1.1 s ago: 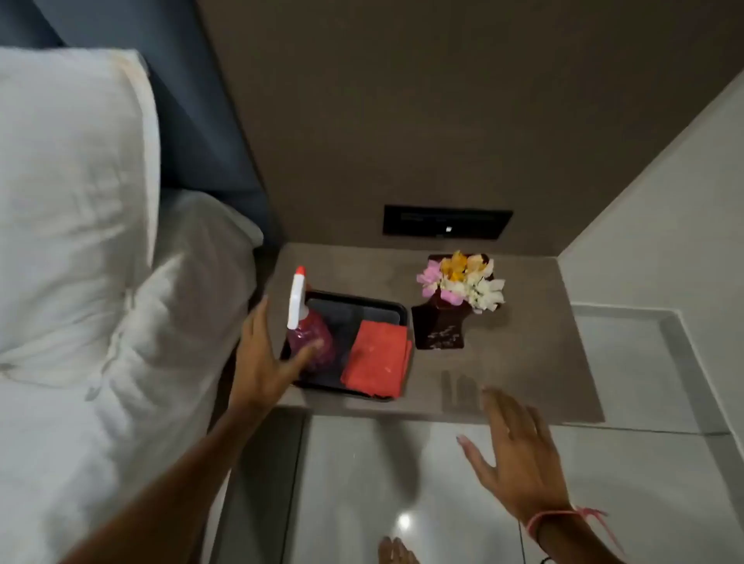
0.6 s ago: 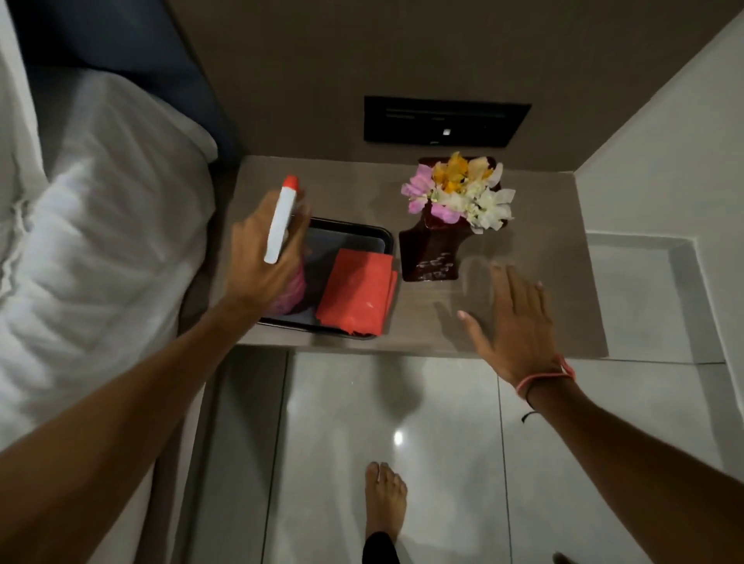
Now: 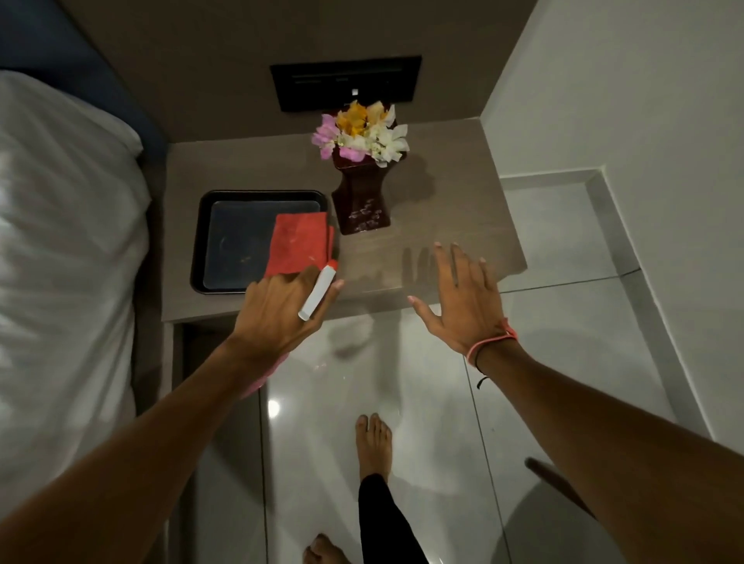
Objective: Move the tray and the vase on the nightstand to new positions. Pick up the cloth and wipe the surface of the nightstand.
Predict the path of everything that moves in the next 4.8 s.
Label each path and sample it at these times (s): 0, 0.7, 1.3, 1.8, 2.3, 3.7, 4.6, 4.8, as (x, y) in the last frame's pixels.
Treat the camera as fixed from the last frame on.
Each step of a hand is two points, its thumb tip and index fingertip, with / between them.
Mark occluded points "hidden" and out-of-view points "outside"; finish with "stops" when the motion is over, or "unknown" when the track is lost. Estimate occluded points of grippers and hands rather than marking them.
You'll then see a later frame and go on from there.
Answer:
pink spray bottle: (285, 329) (188, 210) (216, 205) (209, 206) stops
red folded cloth: (300, 245) (300, 245) (300, 253) (297, 256) (391, 290) (375, 194) (364, 211) (363, 228)
dark vase with flowers: (360, 174) (360, 174) (360, 174) (360, 174) (360, 174) (369, 142) (371, 145) (367, 150)
left hand: (338, 280)/(320, 274) (171, 123)/(180, 152) (187, 141)/(197, 161) (209, 231)/(183, 232) (371, 188)/(357, 155) (376, 131)/(386, 88) (386, 122)/(385, 80) (385, 122)/(386, 79)
right hand: (412, 297)/(443, 247) (322, 280)/(343, 235) (299, 233)/(311, 214) (297, 251)/(308, 250) (390, 294)/(397, 277) (357, 216)/(363, 172) (341, 234)/(345, 190) (339, 250)/(343, 225)

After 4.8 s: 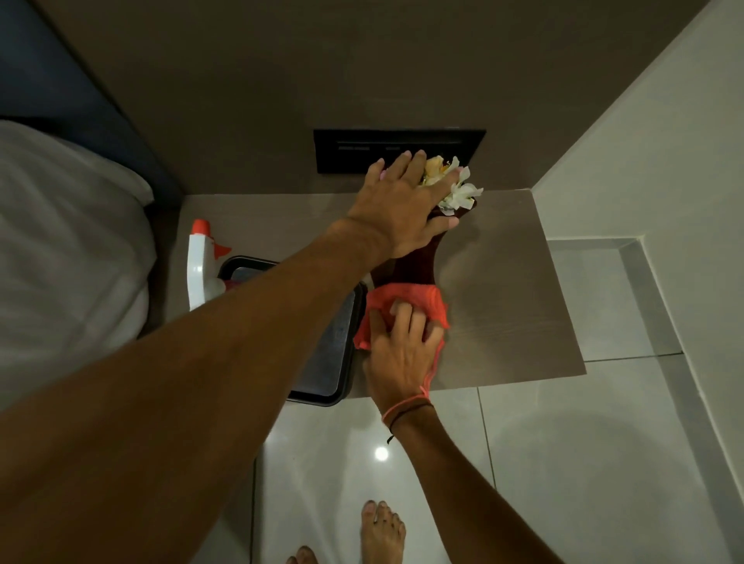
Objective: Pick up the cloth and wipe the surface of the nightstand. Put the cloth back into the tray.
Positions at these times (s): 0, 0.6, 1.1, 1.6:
red folded cloth: (401, 316) (434, 317) (440, 408) (327, 335)
dark vase with flowers: (418, 235) (417, 244) (421, 259) (413, 263)
left hand: (452, 217)/(455, 165) (447, 233)/(463, 179) (454, 279)/(469, 218) (255, 417)/(248, 429)
right hand: (374, 343)/(380, 314) (425, 353)/(422, 300) (452, 396)/(457, 373) (337, 327)/(341, 319)

